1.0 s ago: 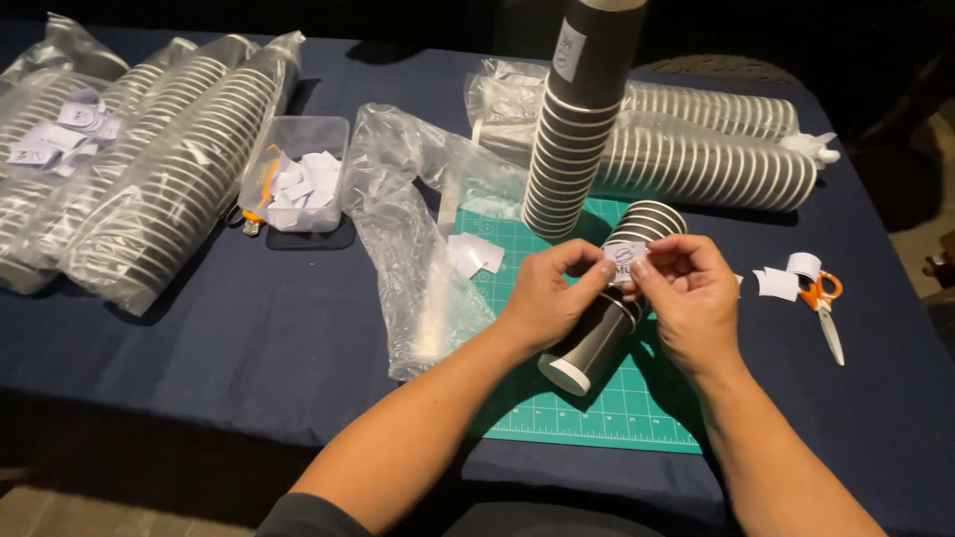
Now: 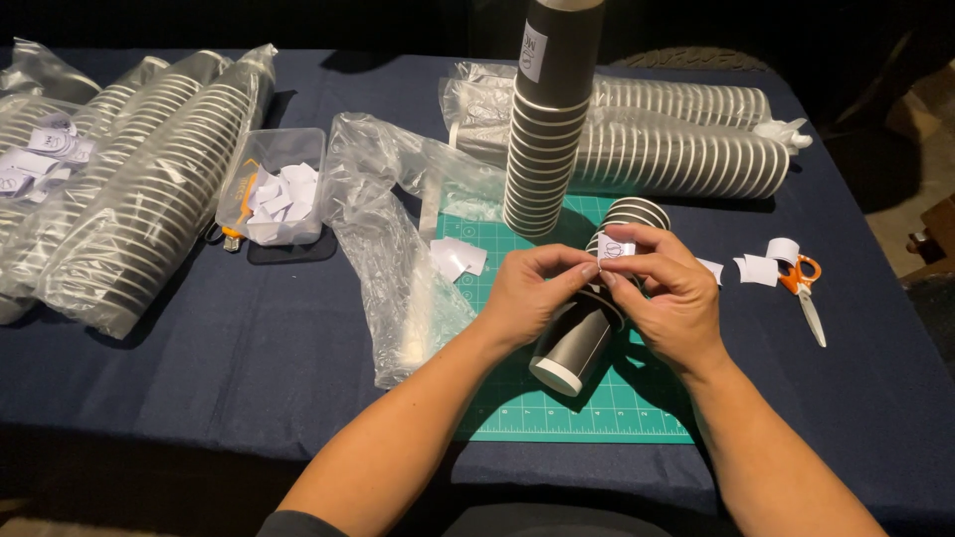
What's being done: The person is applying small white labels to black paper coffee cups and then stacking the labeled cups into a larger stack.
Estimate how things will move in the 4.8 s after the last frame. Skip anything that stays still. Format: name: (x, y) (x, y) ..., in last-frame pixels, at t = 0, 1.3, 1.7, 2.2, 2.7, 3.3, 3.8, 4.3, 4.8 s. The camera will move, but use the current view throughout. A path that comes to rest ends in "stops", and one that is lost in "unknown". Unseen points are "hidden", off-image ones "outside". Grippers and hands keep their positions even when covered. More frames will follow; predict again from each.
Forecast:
small white printed label: (615, 251) (613, 253) (612, 254) (614, 256) (615, 256) (617, 255) (618, 255) (613, 258) (600, 265)

